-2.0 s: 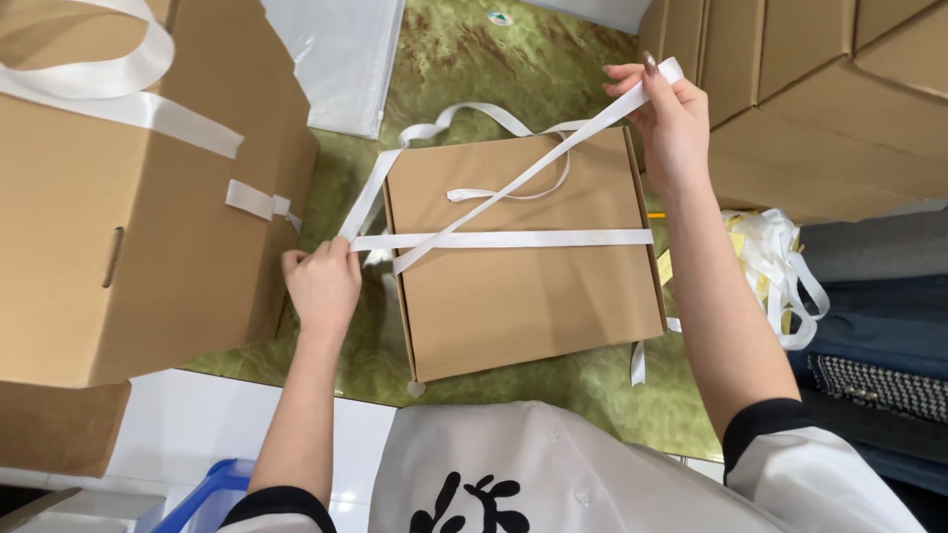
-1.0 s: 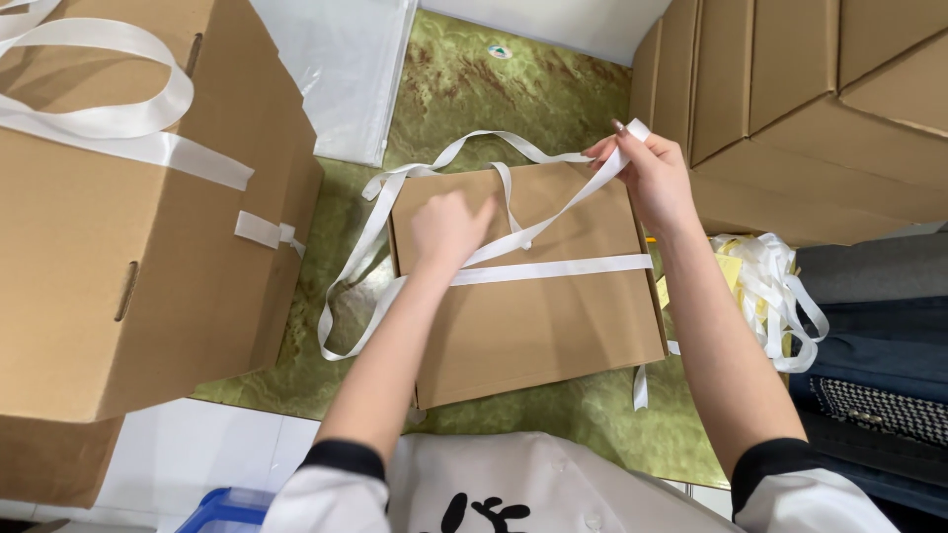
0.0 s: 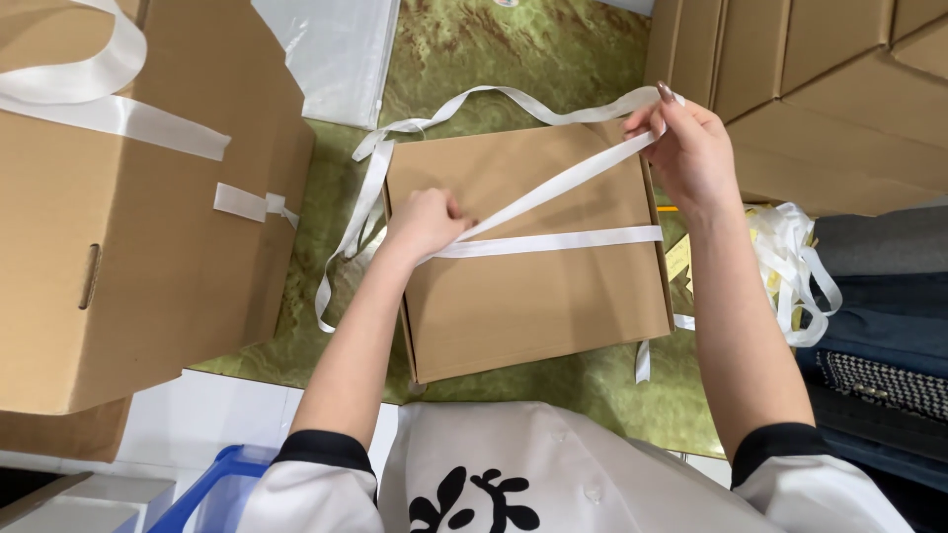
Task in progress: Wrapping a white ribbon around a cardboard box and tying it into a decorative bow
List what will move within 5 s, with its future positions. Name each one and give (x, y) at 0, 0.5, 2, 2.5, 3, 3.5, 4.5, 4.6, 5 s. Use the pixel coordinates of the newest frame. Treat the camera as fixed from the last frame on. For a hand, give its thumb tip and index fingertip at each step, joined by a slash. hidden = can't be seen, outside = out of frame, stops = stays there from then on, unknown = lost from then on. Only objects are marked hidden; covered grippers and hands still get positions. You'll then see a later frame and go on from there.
long white satin ribbon: (489, 224) (500, 243) (500, 247) (500, 254) (499, 260) (504, 240) (519, 234) (518, 234) (507, 232)
left hand: (470, 222)/(456, 223) (461, 253)/(463, 256) (439, 271)/(429, 266) (438, 280)/(430, 259) (439, 279)/(433, 276) (455, 257)/(455, 244) (491, 230)/(487, 240) (493, 230)/(488, 244) (501, 244)/(493, 259)
right hand: (661, 95)/(664, 138) (669, 120)/(666, 158) (652, 135)/(645, 164) (644, 142)/(639, 171) (640, 153)/(635, 182) (662, 146)/(655, 174) (643, 135)/(668, 143) (642, 131)/(668, 136) (626, 83)/(644, 85)

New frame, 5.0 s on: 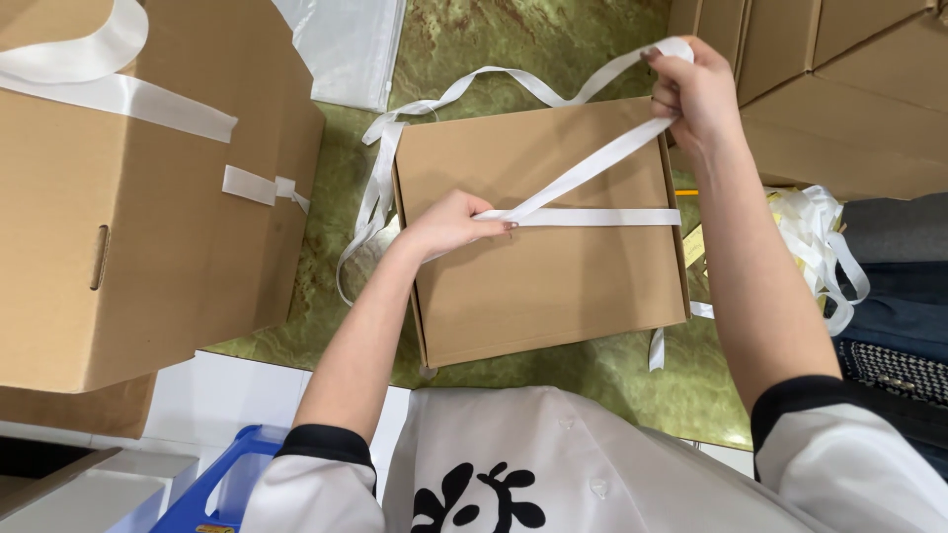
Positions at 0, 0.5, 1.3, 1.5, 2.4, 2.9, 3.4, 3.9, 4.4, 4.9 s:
long white satin ribbon: (518, 215) (514, 203) (528, 202) (529, 207) (532, 215) (531, 208) (517, 187) (518, 192) (515, 199) (529, 205)
left hand: (512, 226)/(504, 242) (506, 219)/(504, 225) (517, 222)/(514, 235) (501, 213)/(507, 228) (519, 230)/(514, 225) (517, 221)/(513, 222) (508, 197)/(498, 208) (506, 199)/(495, 209) (510, 210)/(502, 209) (513, 222)/(505, 224)
right hand: (645, 57)/(664, 59) (595, 151)/(601, 140) (545, 171)/(544, 176) (557, 163)/(551, 170) (576, 153)/(572, 136) (613, 93)/(581, 99) (628, 13)/(615, 42) (611, 8)/(611, 29) (517, 197)/(539, 186) (537, 188)/(532, 186)

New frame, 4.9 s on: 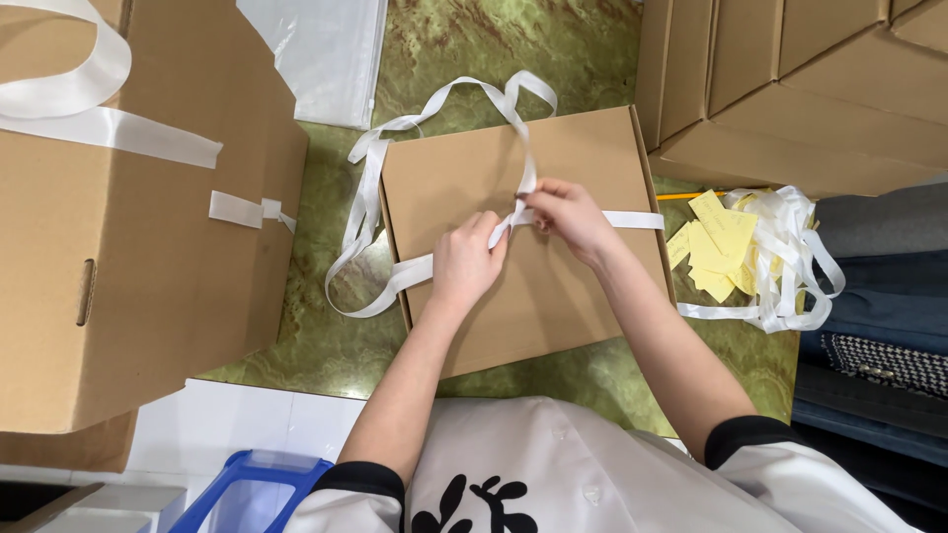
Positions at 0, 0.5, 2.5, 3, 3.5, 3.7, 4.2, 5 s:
right hand: (524, 200)/(519, 197) (539, 204)/(549, 176) unknown

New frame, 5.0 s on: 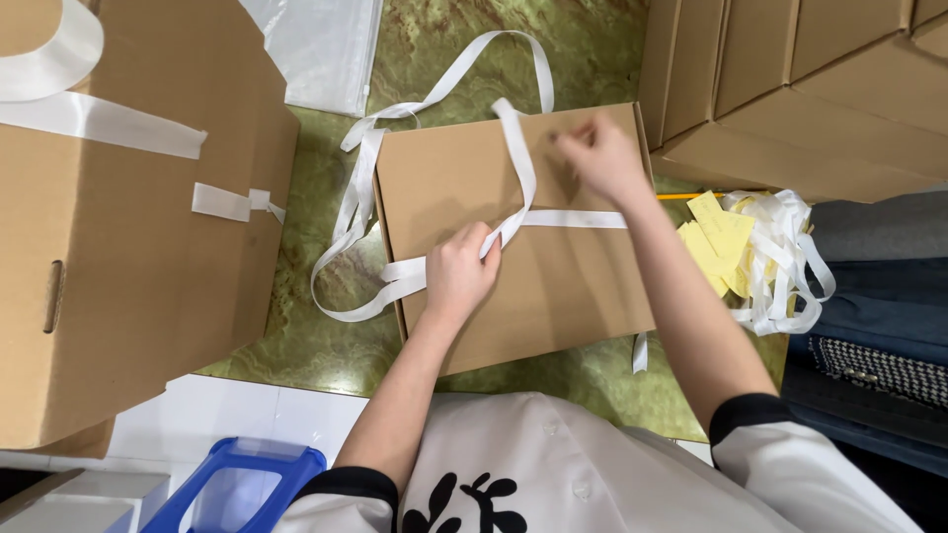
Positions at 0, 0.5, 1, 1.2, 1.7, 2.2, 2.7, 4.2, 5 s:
long white satin ribbon: (515, 221) (520, 223) (515, 213) (513, 213) (509, 225) (506, 228) (505, 230) (528, 230) (532, 234)
left hand: (493, 239)/(482, 251) (498, 243)/(488, 248) (502, 231)/(502, 231) (501, 228)/(504, 233) (497, 219)/(494, 238) (496, 218)/(492, 244) (496, 222)/(490, 243) (503, 203)/(478, 227) (504, 215)/(498, 222)
right hand: (554, 139)/(570, 141) (529, 203)/(532, 205) (542, 167)/(533, 172) (539, 158)/(529, 161) (547, 222)/(538, 235) (524, 259)/(529, 207) (514, 244)/(526, 250) (679, 393)/(676, 411) (565, 285)/(571, 268)

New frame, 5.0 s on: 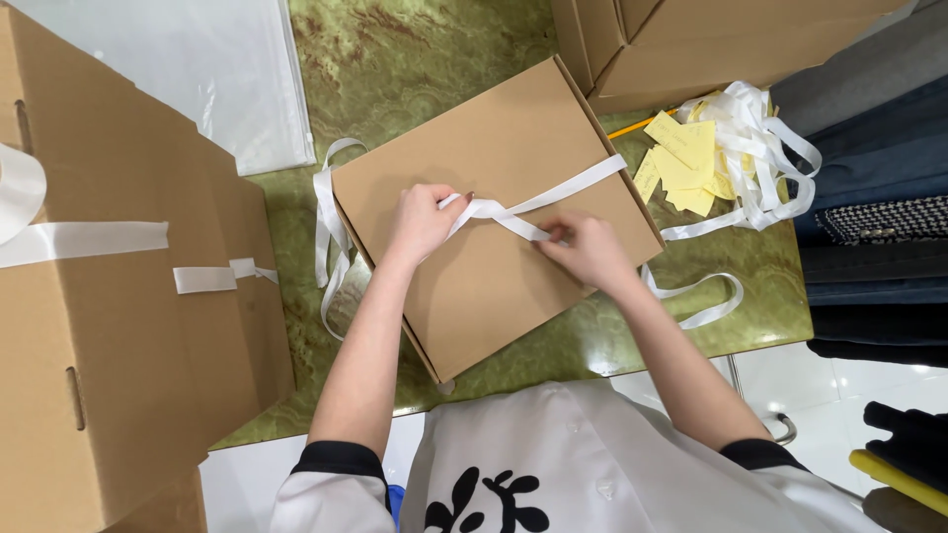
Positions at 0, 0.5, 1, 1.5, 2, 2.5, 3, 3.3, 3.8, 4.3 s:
long white satin ribbon: (496, 212) (494, 204) (481, 209) (482, 224) (491, 231) (495, 225) (497, 229) (499, 235) (491, 222) (506, 224)
left hand: (463, 204)/(461, 212) (462, 203)/(459, 215) (462, 210)/(459, 223) (447, 213)/(437, 219) (438, 196)/(431, 197) (446, 168)/(437, 170) (448, 166)/(428, 165) (415, 143)/(388, 146) (379, 33)/(351, 36) (441, 28)/(393, 4)
right hand: (543, 248)/(544, 230) (515, 230)/(514, 206) (495, 217)/(493, 199) (516, 232)/(523, 241) (528, 250)/(532, 261) (522, 255)/(528, 269) (525, 261)/(531, 273) (539, 273)/(540, 282) (538, 259)/(549, 278) (542, 254)/(554, 275)

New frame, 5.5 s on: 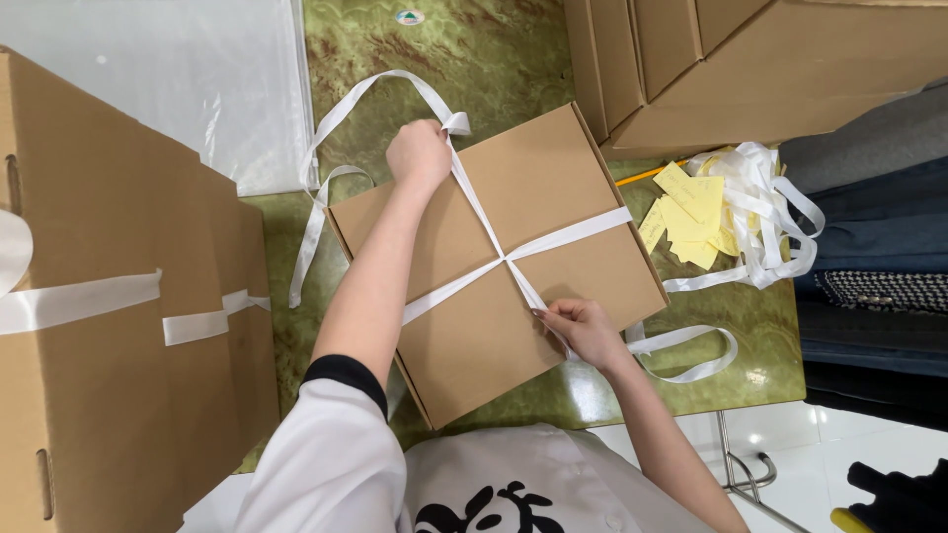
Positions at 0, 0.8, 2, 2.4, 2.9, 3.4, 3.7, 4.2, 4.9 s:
flat brown cardboard box: (499, 261) (499, 261) (499, 261) (499, 261) (497, 264) (510, 264) (520, 277) stops
long white satin ribbon: (505, 258) (504, 254) (504, 251) (504, 253) (505, 254) (523, 259) stops
left hand: (443, 137)/(444, 147) (443, 135)/(445, 145) (444, 147)/(447, 153) (439, 149)/(449, 155) (446, 139)/(432, 145) (397, 269)/(367, 265) (427, 402)/(380, 393) (481, 431)/(433, 409) (414, 383)/(388, 352)
right hand: (540, 317)/(542, 331) (532, 320)/(535, 334) (569, 365)/(570, 375) (569, 367)/(570, 377) (567, 366)/(580, 382) (592, 372)/(600, 362) (679, 324)/(668, 305) (667, 302)/(672, 276) (655, 244)/(650, 217)

